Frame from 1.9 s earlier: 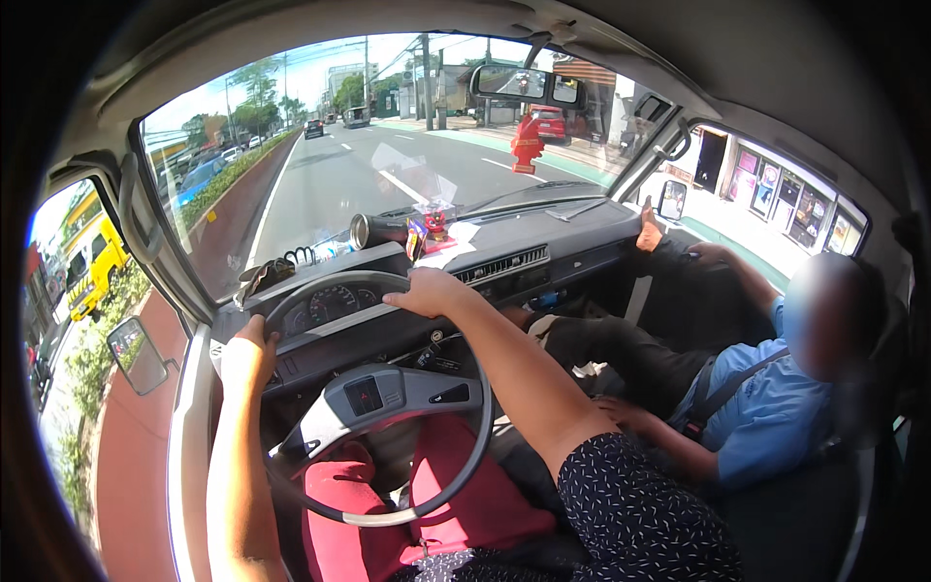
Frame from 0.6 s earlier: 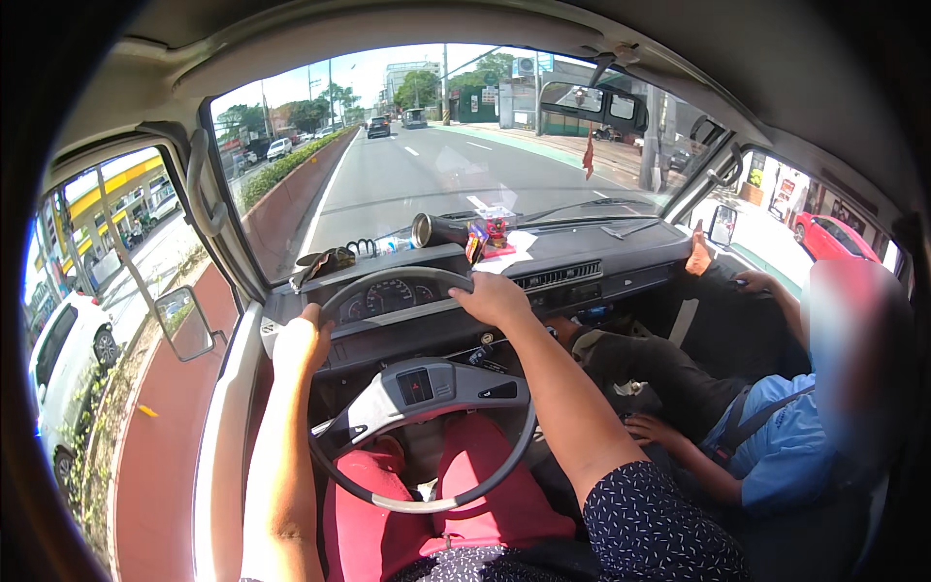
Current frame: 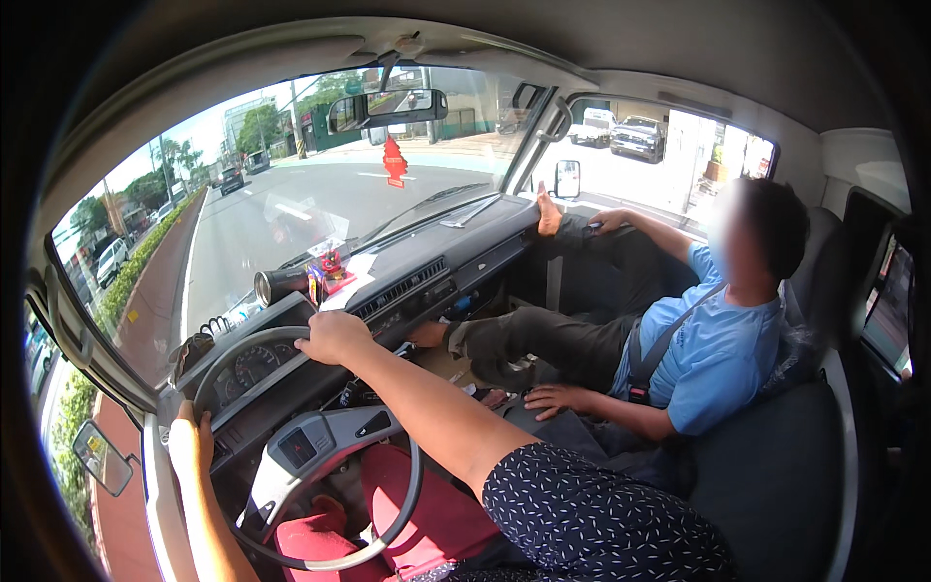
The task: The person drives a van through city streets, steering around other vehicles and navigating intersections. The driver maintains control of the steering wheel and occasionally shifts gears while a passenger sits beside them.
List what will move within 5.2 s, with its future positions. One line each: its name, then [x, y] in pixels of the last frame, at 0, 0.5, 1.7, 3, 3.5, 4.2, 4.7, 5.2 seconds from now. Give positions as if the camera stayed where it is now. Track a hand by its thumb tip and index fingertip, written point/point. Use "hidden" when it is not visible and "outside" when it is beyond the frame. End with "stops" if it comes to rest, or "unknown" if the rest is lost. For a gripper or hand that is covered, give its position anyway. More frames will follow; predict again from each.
left hand: [204, 414]/[195, 413] [211, 415]/[197, 407] [219, 487]/[243, 484] [232, 496]/[235, 483] [238, 507]/[231, 489] [247, 517]/[236, 502] [247, 515]/[234, 501] [242, 509]/[231, 493]
right hand: [299, 345]/[320, 333] [305, 342]/[326, 328] [302, 341]/[323, 330] [295, 337]/[317, 321] [289, 339]/[307, 316] [279, 340]/[302, 321] [281, 341]/[303, 321] [287, 340]/[309, 315]

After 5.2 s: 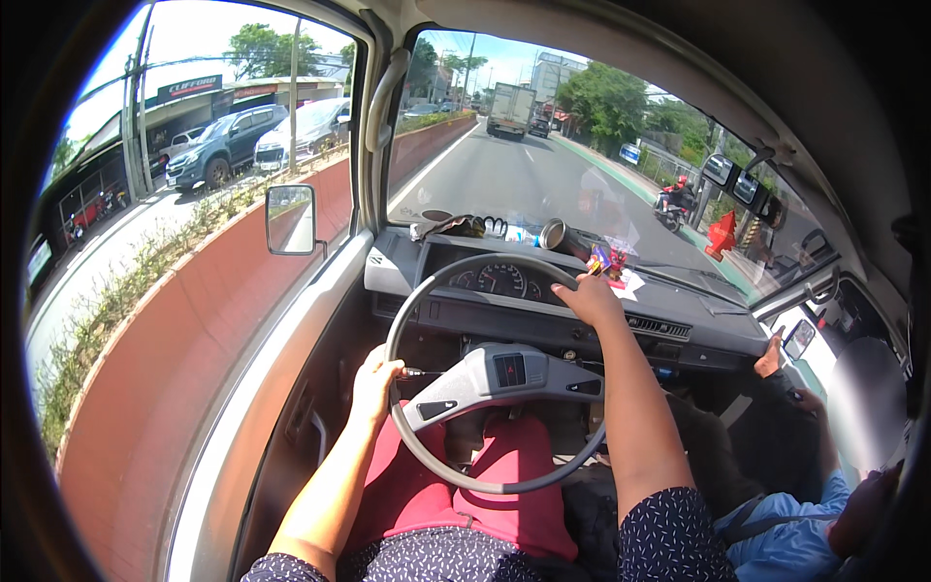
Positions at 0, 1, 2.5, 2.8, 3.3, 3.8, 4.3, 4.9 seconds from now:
black gear shift lever: hidden [581, 366] [600, 387] [590, 390] [597, 388] [597, 390] [601, 398] [600, 377]
left hand: [399, 364]/[399, 345] [408, 330]/[413, 328] [397, 345]/[406, 348] [388, 343]/[400, 347] [392, 347]/[402, 349] [436, 302]/[435, 264] [466, 276]/[467, 253] [468, 278]/[468, 257]
right hand: [555, 288]/[580, 284] [595, 338]/[602, 344] [594, 401]/[603, 403] [597, 399]/[602, 399] [596, 393]/[603, 402] [596, 393]/[604, 402] [625, 387]/[614, 390] [652, 364]/[629, 376]

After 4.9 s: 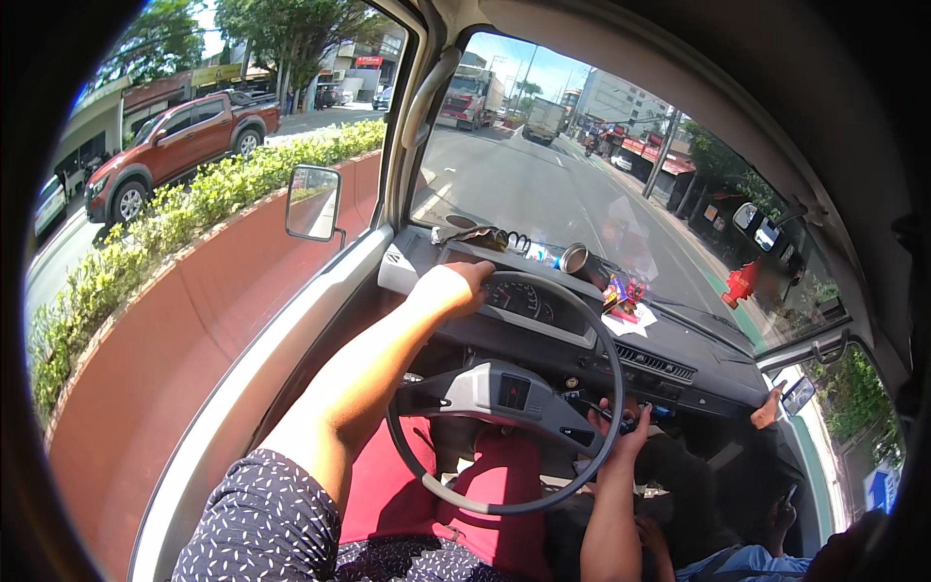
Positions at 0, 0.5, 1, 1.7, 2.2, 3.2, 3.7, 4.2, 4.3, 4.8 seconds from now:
gray steering wheel: [508, 390] [510, 391] [515, 385] [508, 379] [527, 388] [546, 395] [551, 393] [558, 397] stops
black gear shift lever: [599, 412] [600, 388] hidden hidden [603, 388] [603, 385] stops
left hand: [485, 295]/[487, 272] [489, 297]/[486, 274] [444, 309]/[433, 316] [477, 517]/[476, 510] [586, 516]/[594, 495] [480, 320]/[464, 313] [480, 325]/[464, 319] [470, 383]/[453, 373] [472, 405]/[455, 393] [446, 426]/[434, 409]
right hand: [653, 407]/[628, 415] [645, 378]/[634, 389] [584, 277]/[585, 315] [396, 303]/[442, 315] [482, 508]/[477, 462] [630, 366]/[629, 380] [631, 301]/[619, 326] [501, 271]/[518, 289] [489, 285]/[507, 297] [484, 313]/[499, 314]

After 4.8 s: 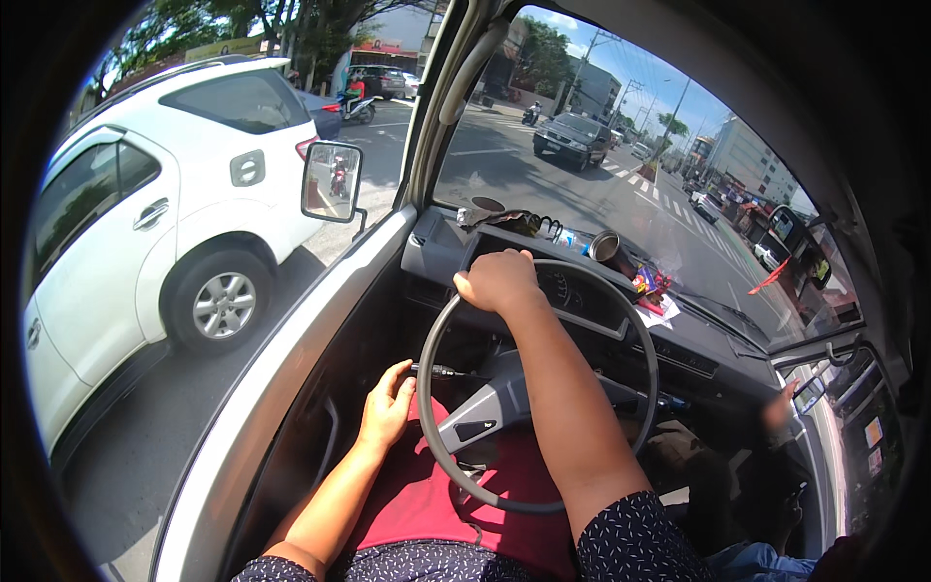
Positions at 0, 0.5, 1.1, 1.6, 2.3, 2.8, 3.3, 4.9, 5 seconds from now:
gray steering wheel: [538, 386] [538, 383] [540, 382] [549, 388] [559, 401] [563, 423] [584, 442] [613, 445] [593, 432]
left hand: [410, 380]/[409, 364] [413, 372]/[416, 362] [416, 374]/[419, 364] [393, 333]/[400, 328] [507, 298]/[488, 297] [471, 498]/[466, 495] outside/[537, 578] [473, 399]/[468, 400] [475, 400]/[472, 401]
right hand: [461, 277]/[486, 285] [458, 278]/[481, 288] [463, 279]/[480, 287] [415, 339]/[437, 347] [421, 536]/[445, 515] [504, 274]/[527, 290] [395, 504]/[443, 471] outside/[479, 561] [436, 561]/[461, 493]

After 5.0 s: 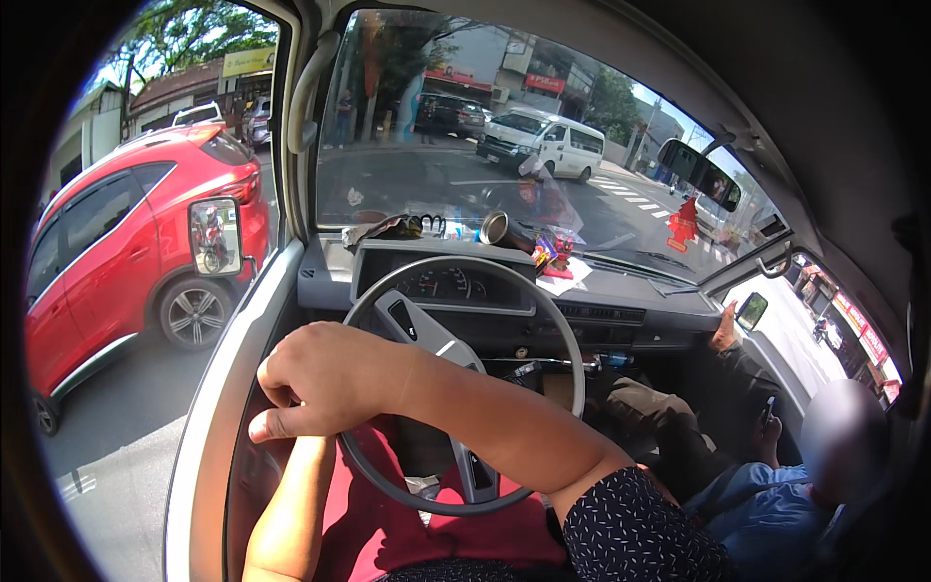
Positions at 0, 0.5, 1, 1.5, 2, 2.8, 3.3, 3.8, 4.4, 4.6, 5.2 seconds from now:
gray steering wheel: [463, 384] [463, 387] [457, 385] [455, 384] [453, 378] [435, 338] [448, 323] [453, 318] [464, 300] stops
black gear shift lever: [553, 361] [553, 361] [553, 361] [553, 361] hidden hidden hidden hidden [498, 295] stops
left hand: [347, 362]/[351, 366] [339, 356]/[342, 365] [342, 368]/[347, 377] [342, 379]/[342, 373] [371, 424]/[338, 397] [346, 378]/[319, 359] [369, 351]/[345, 336] [393, 347]/[366, 338] [418, 344]/[385, 340] [419, 348]/[385, 347] [448, 360]/[420, 363]
right hand: [270, 436]/[305, 406] [304, 329]/[344, 320] [307, 335]/[349, 326] [308, 328]/[350, 317] [341, 288]/[382, 288] [468, 208]/[496, 238] [490, 232]/[505, 254] [488, 260]/[497, 275] [485, 280]/[500, 295] [484, 282]/[500, 295] [498, 285]/[516, 295]

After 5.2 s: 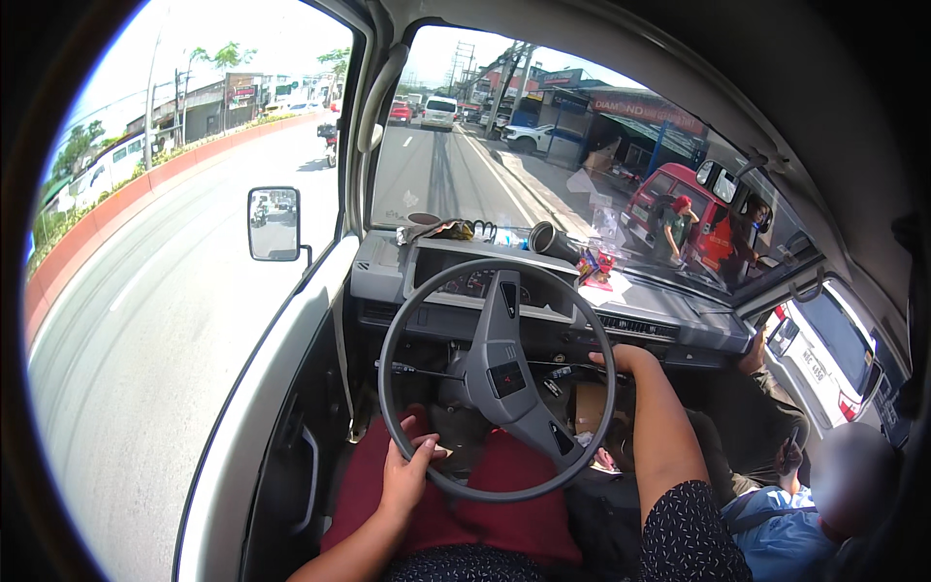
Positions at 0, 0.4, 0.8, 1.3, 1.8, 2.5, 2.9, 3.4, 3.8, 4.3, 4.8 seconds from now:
black gear shift lever: [583, 368] [577, 393] [588, 381] hidden hidden [580, 372] [580, 372] hidden hidden hidden hidden
left hand: [431, 443]/[415, 422] [435, 442]/[447, 437] [467, 475]/[473, 465] [482, 507]/[482, 488] [471, 509]/[473, 483] [391, 453]/[412, 424] [384, 370]/[377, 352] [376, 393]/[386, 378] [400, 408]/[391, 376] [392, 404]/[390, 378] [378, 378]/[379, 363]
right hand: [588, 353]/[604, 372] [585, 398]/[593, 414] [613, 362]/[603, 379] [514, 245]/[529, 245] [584, 301]/[602, 287] [586, 361]/[612, 355] [584, 360]/[612, 355] [589, 351]/[613, 344] [582, 326]/[602, 320] [575, 316]/[595, 306] [575, 316]/[595, 302]

